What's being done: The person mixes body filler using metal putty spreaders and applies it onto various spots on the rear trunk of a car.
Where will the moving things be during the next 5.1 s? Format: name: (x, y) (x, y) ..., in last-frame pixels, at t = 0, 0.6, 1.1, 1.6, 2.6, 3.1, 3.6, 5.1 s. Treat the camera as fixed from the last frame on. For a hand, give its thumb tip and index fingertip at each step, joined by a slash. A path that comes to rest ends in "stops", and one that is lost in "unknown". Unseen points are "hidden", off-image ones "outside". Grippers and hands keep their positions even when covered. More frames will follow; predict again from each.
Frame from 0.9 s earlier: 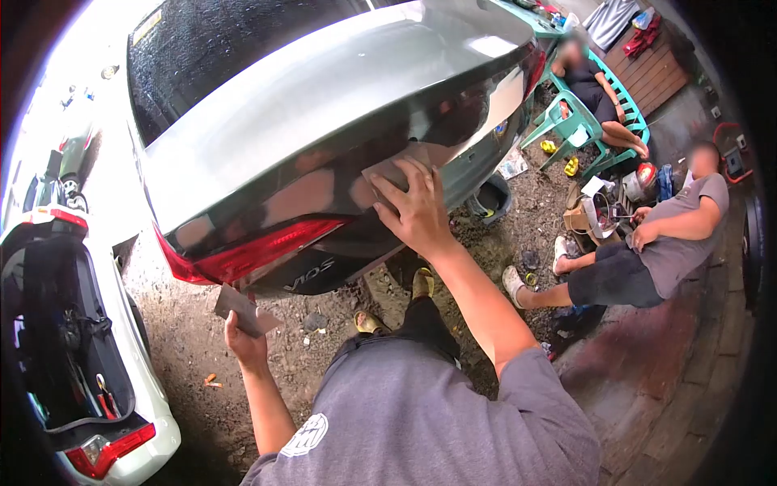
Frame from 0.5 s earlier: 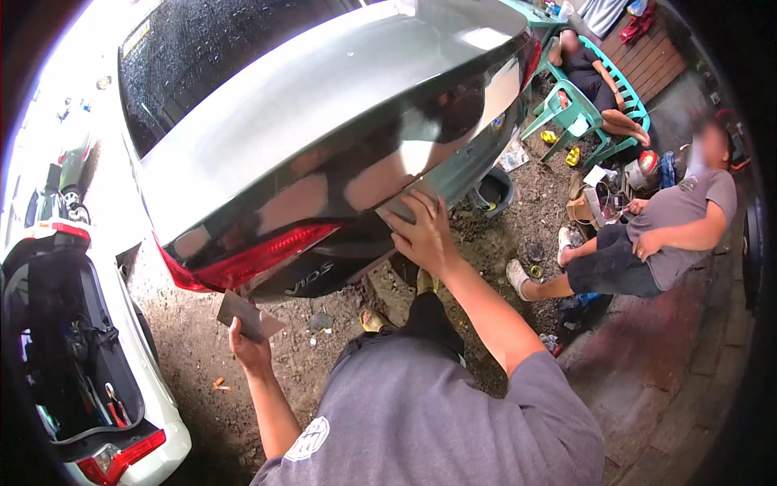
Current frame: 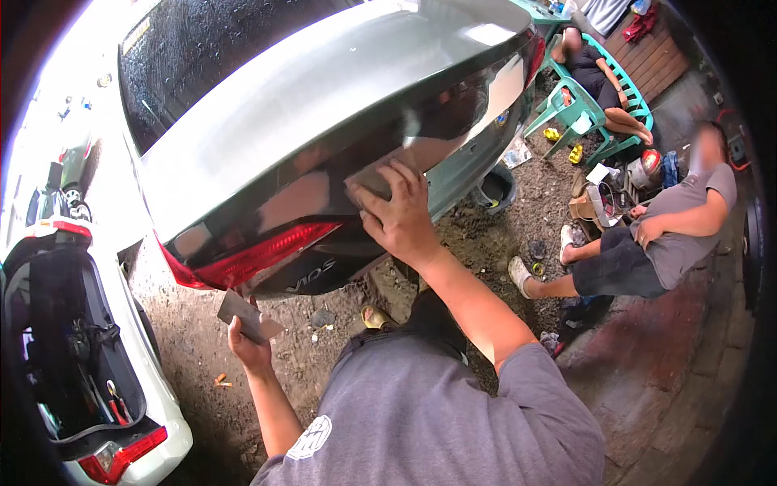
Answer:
large square metal putty spreader: (248, 317) (243, 337) (365, 271) (307, 296) (156, 454) (102, 326) (92, 269) (498, 343)
metal putty spreader with pink filler: (380, 177) (428, 251) (416, 285) (350, 317) (296, 485) (363, 472) (443, 419) (541, 392)
gray-green car trunk lid: (367, 142) (367, 142) (367, 142) (367, 142) (367, 142) (225, 30) (312, 3) hidden
left hand: (234, 319)/(231, 292) (231, 339)/(232, 315) (356, 269)/(354, 250) (307, 314)/(292, 287) (156, 478)/(139, 449) (79, 342)/(69, 280) (66, 285)/(74, 231) (491, 346)/(489, 325)
right hand: (370, 211)/(358, 186) (422, 267)/(425, 237) (420, 334)/(406, 302) (361, 363)/(337, 342) outside/(292, 482) (440, 478)/(364, 465) (500, 436)/(449, 401) (529, 403)/(541, 400)

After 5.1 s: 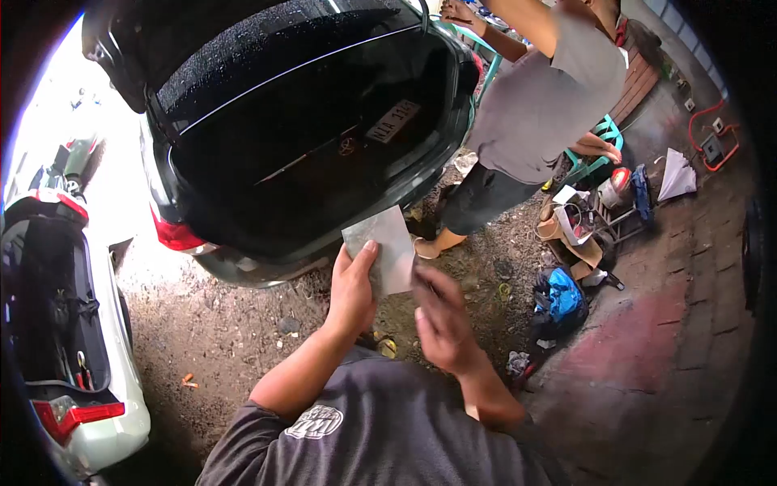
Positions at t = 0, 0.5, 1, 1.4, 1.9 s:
large square metal putty spreader: (382, 249) (414, 262) (391, 260) (393, 298) (383, 299)
metal putty spreader with pink filler: (422, 289) (456, 261) (430, 307) (455, 293) (412, 328)
left hand: (371, 245)/(375, 235) (410, 275)/(408, 257) (382, 255)/(379, 243) (378, 283)/(385, 278) (368, 291)/(377, 284)
right hand: (422, 315)/(412, 282) (461, 289)/(448, 270) (424, 345)/(418, 331) (450, 305)/(456, 283) (423, 346)/(417, 320)

